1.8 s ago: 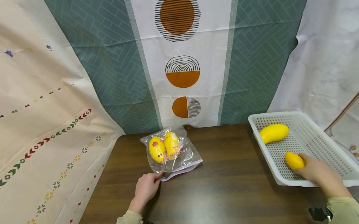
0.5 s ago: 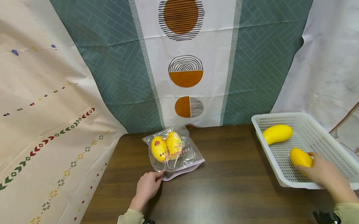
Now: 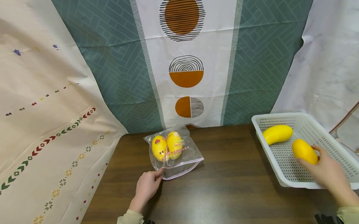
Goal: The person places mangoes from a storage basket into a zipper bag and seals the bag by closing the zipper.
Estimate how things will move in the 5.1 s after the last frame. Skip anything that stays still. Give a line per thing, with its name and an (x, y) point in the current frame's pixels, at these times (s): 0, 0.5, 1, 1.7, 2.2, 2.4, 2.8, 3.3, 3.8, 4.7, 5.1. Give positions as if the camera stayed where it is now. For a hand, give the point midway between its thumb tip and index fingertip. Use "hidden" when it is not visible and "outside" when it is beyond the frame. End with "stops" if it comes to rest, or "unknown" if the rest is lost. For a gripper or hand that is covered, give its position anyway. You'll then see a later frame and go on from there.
yellow mango: (305, 153) (301, 144) (281, 143) (246, 151) (234, 160) (230, 164) (224, 169) (213, 175) (203, 179) (196, 173) (193, 171)
right hand: (308, 152) (303, 144) (281, 144) (245, 151) (232, 160) (228, 163) (221, 169) (210, 176) (200, 180) (195, 174) (192, 173)

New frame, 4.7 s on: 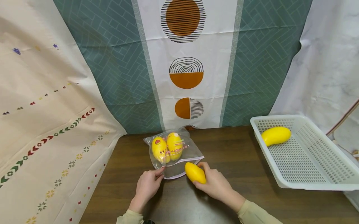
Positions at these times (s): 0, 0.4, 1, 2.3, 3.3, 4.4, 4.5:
yellow mango: (196, 174) (192, 172) (191, 169) (187, 150) (186, 146) stops
right hand: (194, 175) (192, 174) (190, 173) (186, 158) (184, 157) (182, 154) (182, 154)

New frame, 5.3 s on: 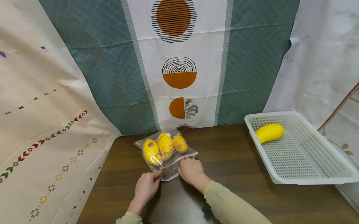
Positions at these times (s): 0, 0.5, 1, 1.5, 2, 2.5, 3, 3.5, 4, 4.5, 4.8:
right hand: (179, 167) (189, 164) (199, 160) (211, 155) (220, 153) (234, 141) (251, 130) (265, 129) (267, 133) (263, 133) (262, 134)

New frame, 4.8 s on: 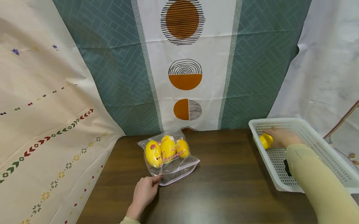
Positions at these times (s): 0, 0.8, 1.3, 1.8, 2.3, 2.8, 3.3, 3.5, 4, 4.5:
yellow mango: (269, 141) (270, 143) (271, 144) (271, 144) (271, 145) (271, 145) (275, 146) (278, 144) (277, 134) (259, 139)

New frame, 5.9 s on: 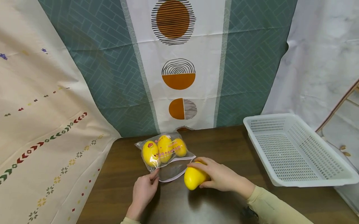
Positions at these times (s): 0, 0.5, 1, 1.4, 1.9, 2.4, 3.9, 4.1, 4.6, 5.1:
yellow mango: (196, 175) (183, 181) (175, 180) (173, 176) (174, 170) (173, 165) (172, 163) stops
left hand: (157, 174) (157, 173) (158, 173) (159, 174) (160, 175) (160, 176) (155, 182) (155, 185) (152, 183) (150, 184)
right hand: (192, 177) (180, 180) (172, 180) (171, 176) (173, 170) (172, 169) (176, 182) (177, 180) (172, 179) (153, 183)

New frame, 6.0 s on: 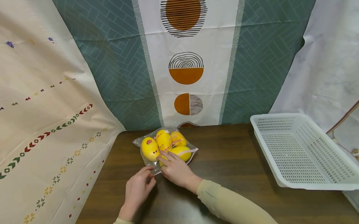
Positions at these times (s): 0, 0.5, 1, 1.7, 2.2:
left hand: (151, 180) (146, 180) (151, 175) (158, 170) (155, 170)
right hand: (161, 171) (167, 167) stops

